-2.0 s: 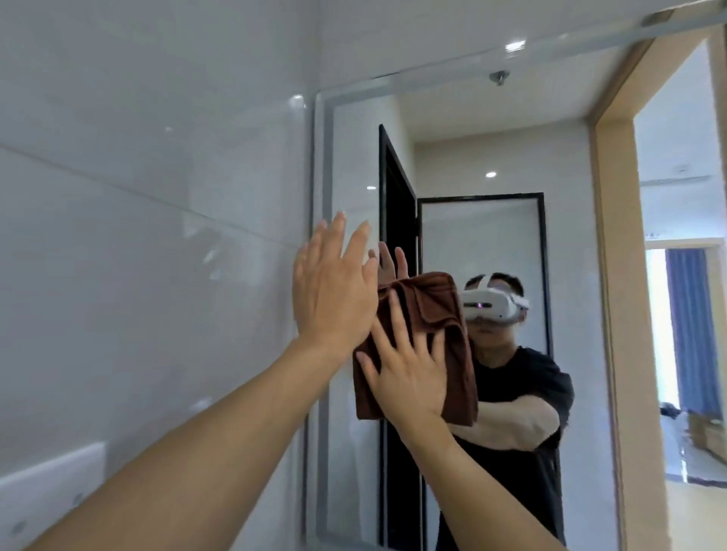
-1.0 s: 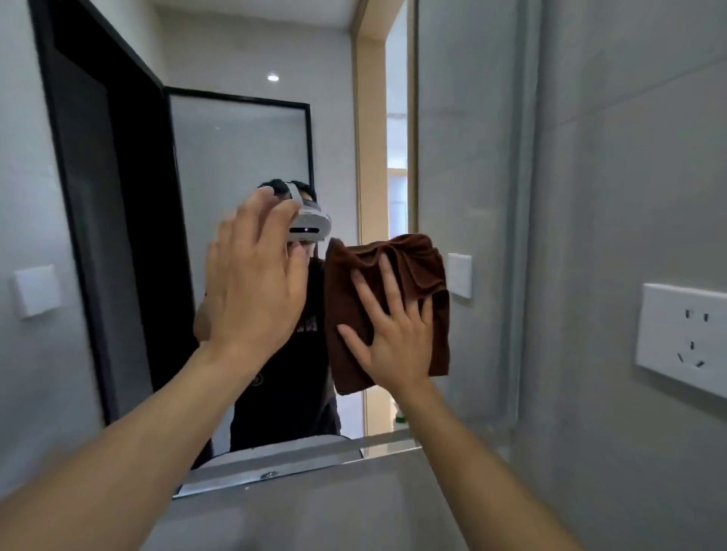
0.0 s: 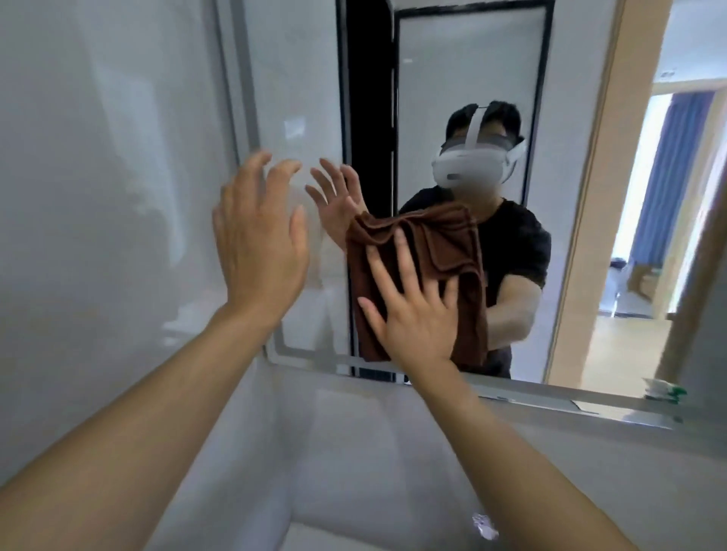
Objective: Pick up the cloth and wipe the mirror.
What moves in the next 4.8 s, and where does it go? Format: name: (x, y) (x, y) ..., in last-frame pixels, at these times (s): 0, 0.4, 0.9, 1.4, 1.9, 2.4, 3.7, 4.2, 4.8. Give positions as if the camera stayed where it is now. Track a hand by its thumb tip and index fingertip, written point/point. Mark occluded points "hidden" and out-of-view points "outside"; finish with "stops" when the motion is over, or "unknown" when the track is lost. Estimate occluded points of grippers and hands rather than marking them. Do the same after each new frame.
brown cloth: (417, 284) (310, 311) (414, 343) outside outside outside (617, 543) outside outside
left hand: (293, 210)/(289, 166) (240, 221)/(237, 176) (357, 269)/(353, 232) (669, 292)/(670, 267) outside outside (566, 511)/(587, 484) outside outside
right hand: (365, 292)/(380, 244) (259, 317)/(265, 281) (384, 366)/(382, 320) outside outside outside outside unknown

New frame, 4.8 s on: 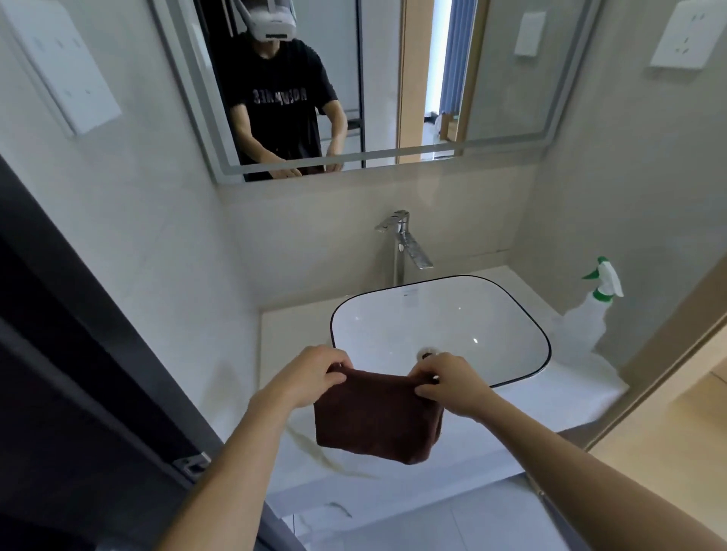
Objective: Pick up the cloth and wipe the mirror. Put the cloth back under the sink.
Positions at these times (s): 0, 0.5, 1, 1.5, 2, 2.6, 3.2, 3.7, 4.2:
brown cloth: (378, 414) (382, 399) (380, 411) stops
white spray bottle with green trigger: (586, 318) (586, 318) (586, 318) (586, 318) (586, 318) (582, 301) (498, 104) (418, 14) outside
left hand: (341, 375)/(349, 377) (352, 337)/(358, 336) (367, 271)/(371, 275) (477, 262)/(477, 272) (550, 286)/(550, 289) (556, 309)/(563, 307) (481, 144)/(487, 104) (387, 74)/(405, 12) outside
right hand: (421, 389)/(411, 386) (426, 353)/(414, 347) (438, 297)/(436, 283) (601, 297)/(589, 289) (617, 335)/(622, 328) (561, 315)/(589, 311) (495, 106)/(493, 97) (404, 19)/(407, 6) outside

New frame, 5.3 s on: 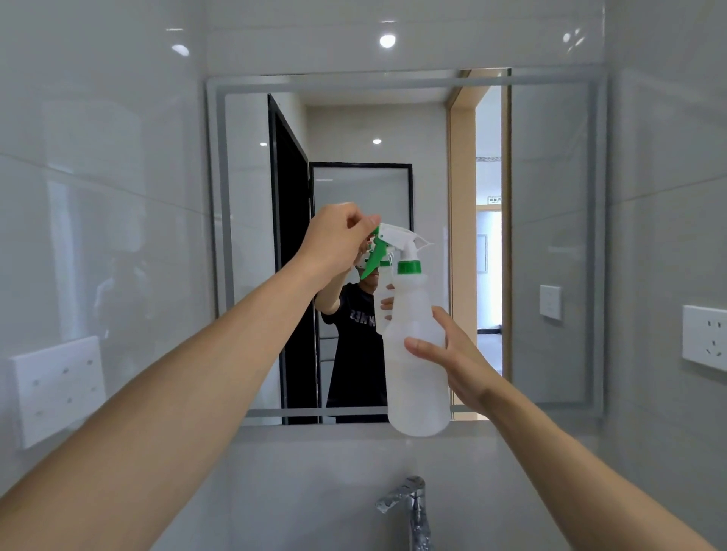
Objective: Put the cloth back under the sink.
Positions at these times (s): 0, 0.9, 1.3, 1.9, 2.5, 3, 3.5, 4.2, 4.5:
white spray bottle with green trigger: (413, 339) (410, 328) (398, 338) (198, 405) hidden hidden hidden outside outside
left hand: (374, 213)/(371, 233) (351, 312)/(357, 304) (410, 395)/(376, 359) (263, 505)/(168, 481) unknown
right hand: (404, 344)/(404, 307) (394, 332)/(416, 310) (376, 349)/(396, 325) (172, 490)/(195, 423) unknown

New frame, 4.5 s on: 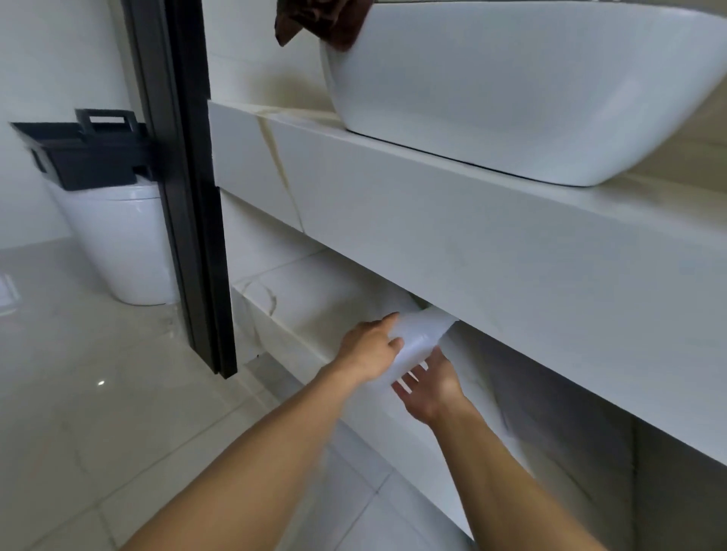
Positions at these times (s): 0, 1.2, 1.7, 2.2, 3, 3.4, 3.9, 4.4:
brown cloth: (324, 18) (324, 18) (324, 18) (324, 18) (324, 18) (324, 18) (324, 18) (346, 28)
left hand: (399, 333)/(395, 308) (385, 320)/(401, 338) (374, 321)/(400, 340) (361, 321)/(387, 334) (252, 282)/(286, 285) (77, 161)/(120, 165) outside outside
right hand: (431, 346)/(414, 347) (484, 364)/(444, 358) (484, 363)/(446, 358) (488, 363)/(460, 355) (399, 338)/(375, 327) (228, 167)/(214, 168) outside (414, 35)/(404, 58)

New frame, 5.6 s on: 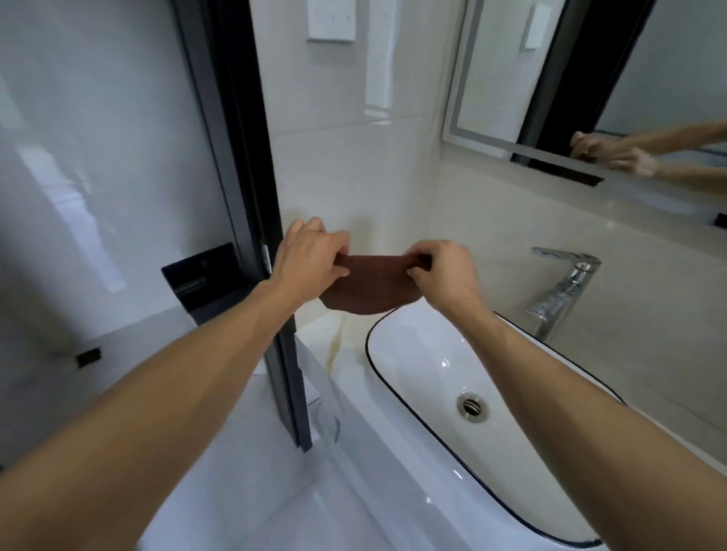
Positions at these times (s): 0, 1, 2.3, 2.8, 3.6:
brown cloth: (373, 282) (281, 455) (392, 450) stops
left hand: (349, 269)/(342, 254) (248, 441)/(255, 436) (392, 443)/(396, 423) (389, 449)/(389, 427) (374, 450)/(378, 433)
right hand: (417, 270)/(403, 260) (298, 462)/(287, 457) (391, 458)/(406, 441) (386, 464)/(406, 449) (383, 473)/(404, 457)

